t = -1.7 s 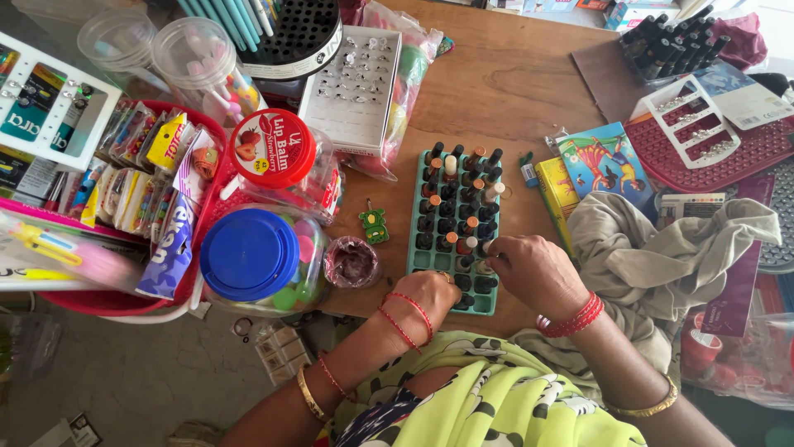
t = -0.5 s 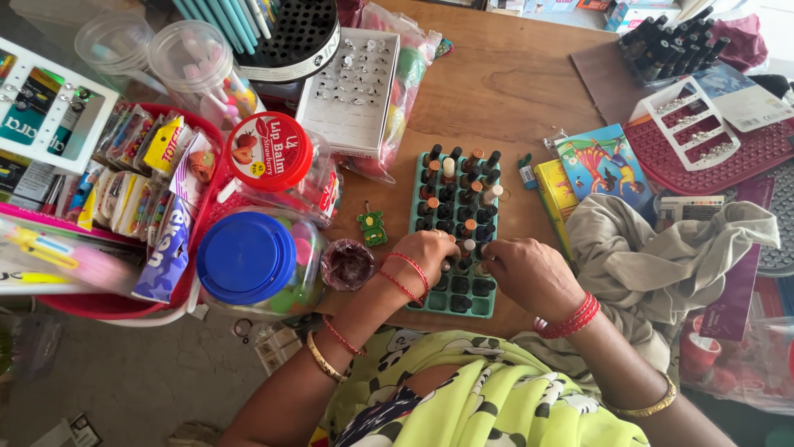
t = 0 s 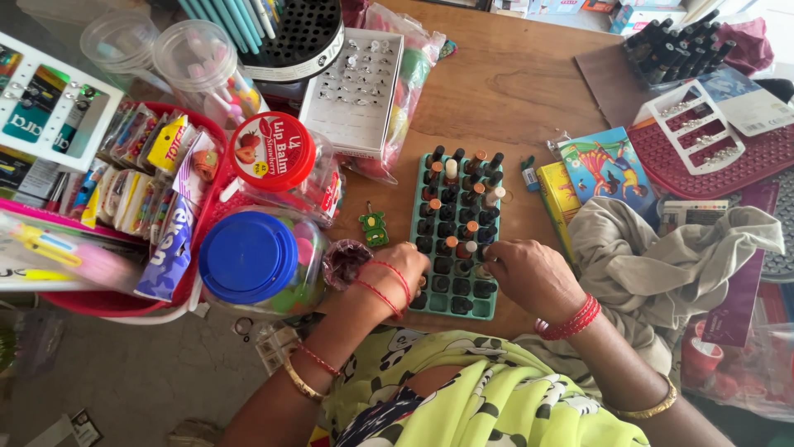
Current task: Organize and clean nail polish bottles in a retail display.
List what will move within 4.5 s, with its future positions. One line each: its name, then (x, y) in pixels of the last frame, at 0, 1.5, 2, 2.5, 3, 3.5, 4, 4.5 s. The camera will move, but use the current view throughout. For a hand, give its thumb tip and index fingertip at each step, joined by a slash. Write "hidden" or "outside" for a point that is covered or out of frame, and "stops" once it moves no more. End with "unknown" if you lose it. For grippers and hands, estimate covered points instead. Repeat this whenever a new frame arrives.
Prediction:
left hand: (413, 275)/(417, 269) (415, 282)/(421, 269) (416, 277)/(415, 267) (413, 271)/(411, 269) (416, 271)/(422, 263) (437, 273)/(425, 264) (409, 280)/(406, 252) (408, 280)/(412, 255)
right hand: (488, 265)/(490, 263) (486, 268)/(489, 261) (488, 268)/(489, 261) (488, 269)/(488, 260) (487, 269)/(487, 262) (508, 212)/(512, 214) (515, 253)/(514, 250) (497, 254)/(491, 262)

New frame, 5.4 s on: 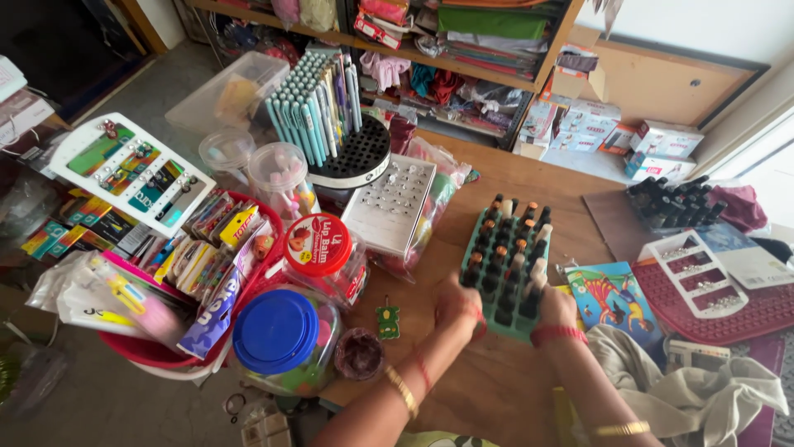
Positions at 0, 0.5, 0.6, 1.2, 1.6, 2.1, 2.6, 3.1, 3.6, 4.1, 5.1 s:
teal nail polish tray: (505, 269) (517, 206) (521, 208) (487, 191) (496, 160) (481, 169) (472, 171) (466, 169) (461, 173) (540, 166) (540, 166)
clear plastic nail polish tray: (671, 207) (671, 207) (671, 207) (671, 207) (671, 207) (671, 207) (671, 207) (671, 207) (671, 207) (671, 207) (625, 226)
left hand: (470, 298)/(464, 282) (494, 228)/(487, 220) (505, 218)/(497, 210) (506, 204)/(494, 197) (513, 197)/(493, 187) (517, 209)/(512, 209) (494, 164)/(488, 167) (469, 164)/(457, 138) (468, 162)/(457, 141) (585, 163)/(586, 153) (558, 228)/(570, 217)
right hand: (539, 296)/(532, 294) (560, 222)/(556, 211) (573, 217)/(566, 209) (527, 178)/(520, 176) (530, 163)/(526, 159) (512, 149)/(510, 153) (523, 146)/(518, 142) (525, 156)/(523, 159) (510, 172)/(509, 168) (593, 173)/(596, 175) (561, 230)/(571, 220)

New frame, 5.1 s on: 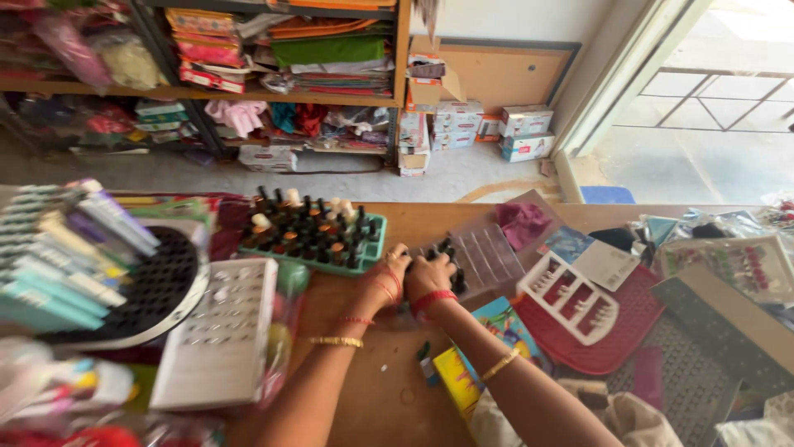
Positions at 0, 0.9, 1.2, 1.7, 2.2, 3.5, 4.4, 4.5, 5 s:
clear plastic nail polish tray: (462, 267) outside outside outside outside outside outside outside outside
pale grey-green cloth: (571, 420) (571, 420) (571, 420) outside outside outside outside outside outside
left hand: (399, 279)/(409, 261) outside/(381, 439) outside outside outside outside outside outside outside
right hand: (403, 279)/(414, 261) outside outside outside outside outside outside (383, 429)/(369, 400) outside

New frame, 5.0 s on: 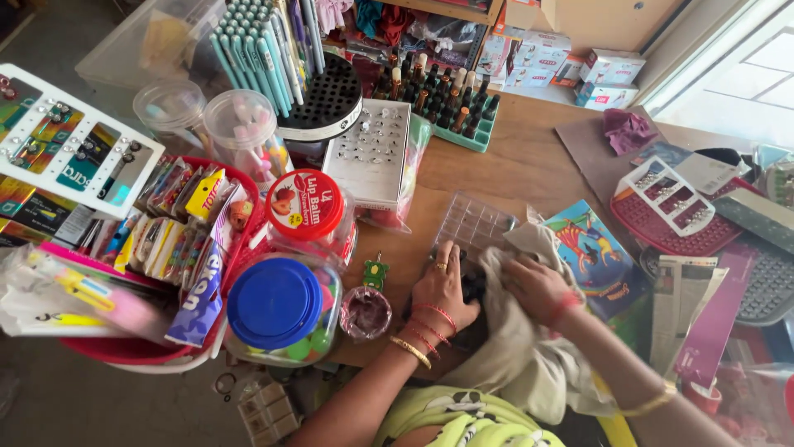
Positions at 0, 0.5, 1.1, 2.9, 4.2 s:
clear plastic nail polish tray: (466, 255) (462, 259) (464, 256) (472, 276) (471, 274)
pale grey-green cloth: (527, 325) (501, 328) (486, 332) (723, 290) (698, 306)
left hand: (476, 303)/(451, 245) (462, 344)/(415, 263) (437, 310)/(432, 293) (420, 330)/(434, 293) (420, 314)/(435, 301)
right hand: (508, 275)/(505, 262) (454, 310)/(447, 280) (428, 335)/(411, 303) (706, 289)/(693, 267) (440, 264)/(444, 253)

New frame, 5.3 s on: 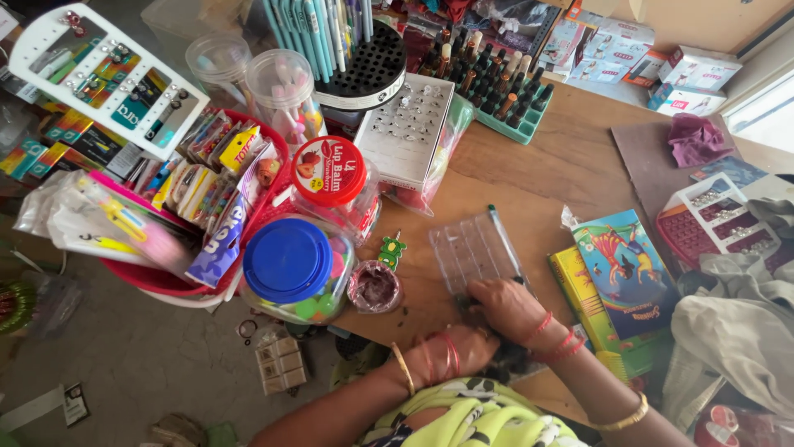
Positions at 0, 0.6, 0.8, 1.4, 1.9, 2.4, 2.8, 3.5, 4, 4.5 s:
clear plastic nail polish tray: (486, 292) (494, 298) (495, 299) (499, 307) (496, 298) (501, 297) (496, 298) (501, 297) stops
black-capped nail polish bottle: hidden (448, 254) (446, 252) (439, 250) (433, 248) stops
black-capped nail polish bottle: hidden (491, 311) (481, 306) (454, 244) (450, 241) stops
black-capped nail polish bottle: hidden hidden hidden hidden hidden hidden (490, 305) (480, 242) (456, 233) (453, 233)
left hand: (487, 351)/(488, 347) (447, 255)/(437, 245) (436, 250)/(437, 240) (435, 252)/(437, 244) (427, 253)/(429, 237) (434, 262)/(429, 229) (444, 248)/(448, 238) (438, 253)/(440, 235) stops
right hand: (472, 312)/(478, 299) (480, 317)/(476, 302) (468, 307)/(473, 294) (458, 242)/(454, 231) (453, 242)/(447, 236) (510, 271)/(502, 268) (487, 311)/(494, 302) (485, 239)/(489, 229) (471, 229)/(463, 222) (474, 234)/(460, 221)

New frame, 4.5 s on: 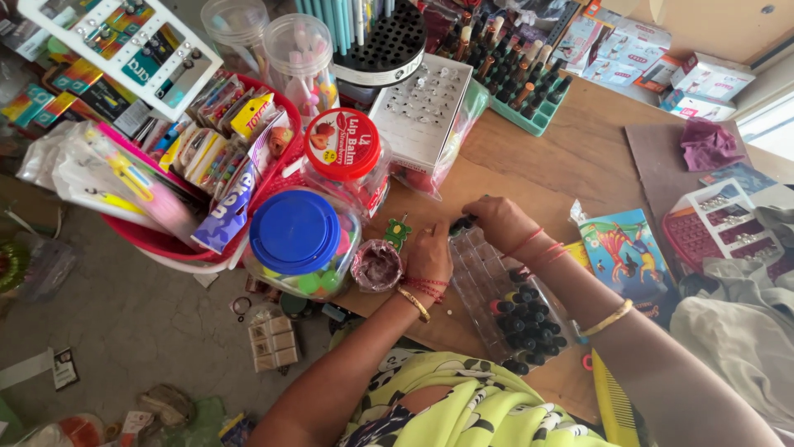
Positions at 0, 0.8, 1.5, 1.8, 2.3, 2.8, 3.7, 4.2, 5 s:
clear plastic nail polish tray: (505, 292) (507, 294) (491, 274) stops
black-capped nail polish bottle: (516, 274) (524, 278) (513, 258) (509, 200) (475, 193) (472, 197) stops
black-capped nail polish bottle: hidden hidden hidden hidden (498, 289) (496, 286) (498, 285) (473, 242) (461, 219)
left hand: (444, 241)/(445, 226) (448, 243)/(451, 222) (483, 260)/(495, 252) (484, 262)/(493, 253) (489, 301)/(506, 283) (493, 290)/(497, 280) (494, 301)/(500, 292) (477, 243)/(476, 234) (471, 224)/(460, 223)
right hand: (481, 224)/(467, 210) (523, 285)/(528, 280) (513, 263)/(513, 248) (522, 206)/(525, 190) (480, 194)/(476, 181) (473, 201)/(475, 194) (514, 287)/(507, 276) (525, 280)/(516, 271) (517, 279)/(518, 266)

